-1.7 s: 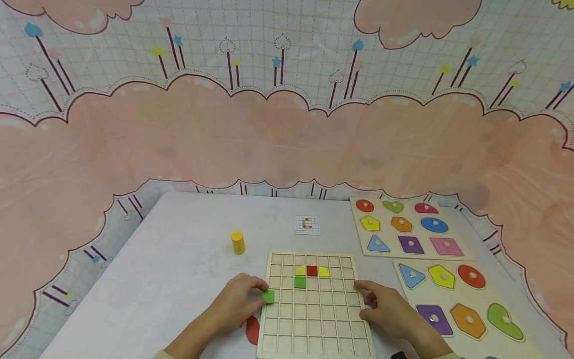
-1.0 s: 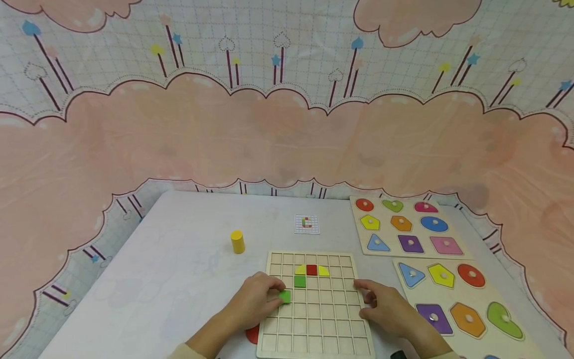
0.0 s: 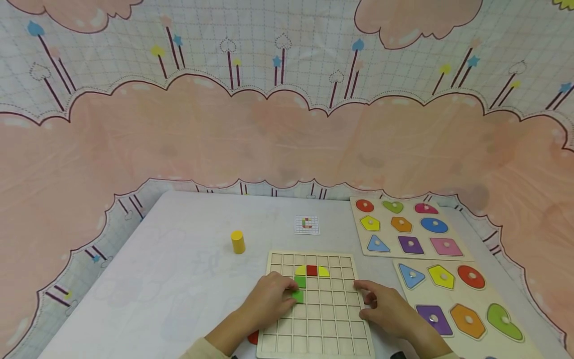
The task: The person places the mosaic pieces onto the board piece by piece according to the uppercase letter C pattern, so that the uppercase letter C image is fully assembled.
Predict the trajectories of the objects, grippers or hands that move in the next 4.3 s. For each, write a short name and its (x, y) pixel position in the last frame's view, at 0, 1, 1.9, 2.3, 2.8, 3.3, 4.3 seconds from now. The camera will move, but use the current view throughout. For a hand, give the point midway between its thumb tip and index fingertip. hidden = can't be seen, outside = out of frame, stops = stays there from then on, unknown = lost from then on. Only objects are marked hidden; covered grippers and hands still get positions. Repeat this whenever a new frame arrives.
red quarter-circle tile: (253, 339) (253, 339) (253, 339) (253, 339) (253, 339) (254, 336) (254, 313)
red quarter-circle tile: (253, 327) (253, 327) (253, 327) (253, 327) (253, 327) (253, 323) (253, 302)
left hand: (292, 296) (294, 294) (294, 293) (283, 292) (252, 304) (248, 321) (249, 304)

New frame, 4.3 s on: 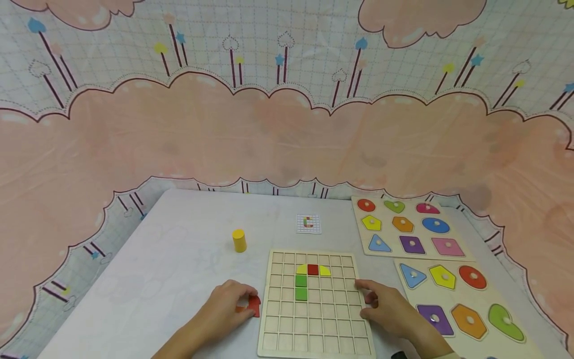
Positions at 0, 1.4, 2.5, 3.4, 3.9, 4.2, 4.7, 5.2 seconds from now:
red quarter-circle tile: (256, 311) (257, 300) (255, 302) (268, 301) (288, 305) (292, 307) (296, 307) (300, 306)
red quarter-circle tile: (254, 300) hidden hidden hidden (255, 288) stops
left hand: (251, 303) (253, 303) (255, 302) (267, 301) (287, 308) (292, 310) (295, 309) (298, 308)

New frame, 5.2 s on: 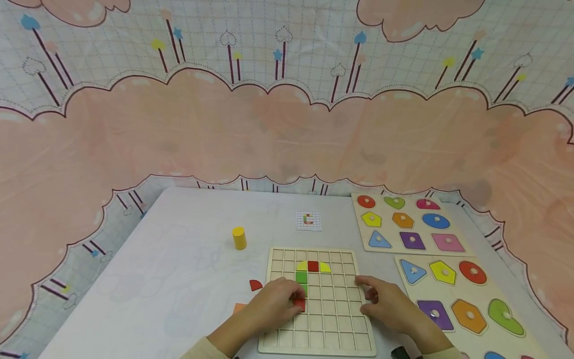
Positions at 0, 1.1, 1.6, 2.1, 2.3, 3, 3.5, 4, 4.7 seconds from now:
left hand: (298, 304) (298, 302) (297, 303) (294, 298) (285, 293) (256, 287) (239, 293) (236, 303) (237, 305)

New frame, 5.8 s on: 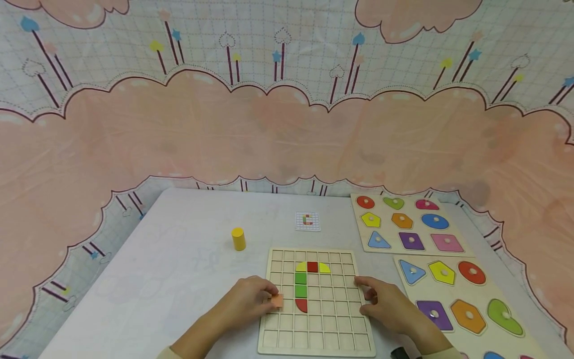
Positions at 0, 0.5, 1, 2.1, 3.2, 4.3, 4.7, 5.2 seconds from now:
orange square tile: (277, 301) (291, 299) (303, 301) (314, 306) stops
left hand: (272, 300) (286, 301) (298, 303) (309, 307) (309, 306) (295, 293) (271, 286) (253, 284)

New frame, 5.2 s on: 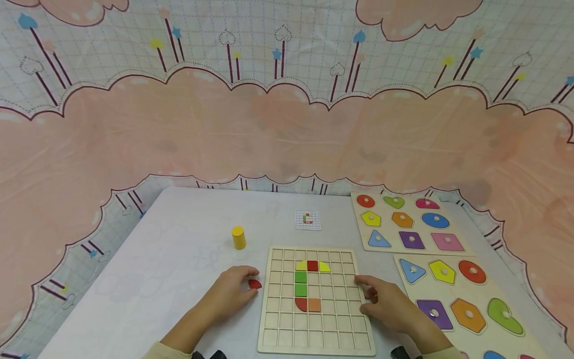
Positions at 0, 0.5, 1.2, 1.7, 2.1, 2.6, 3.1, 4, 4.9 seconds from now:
red quarter-circle tile: (255, 284) (255, 284) (255, 282) (255, 281) (258, 280) (281, 281) (303, 291) (322, 302) (328, 304)
left hand: (253, 283) (252, 282) (253, 282) (251, 283) (253, 281) (277, 283) (298, 293) (319, 302) (323, 305)

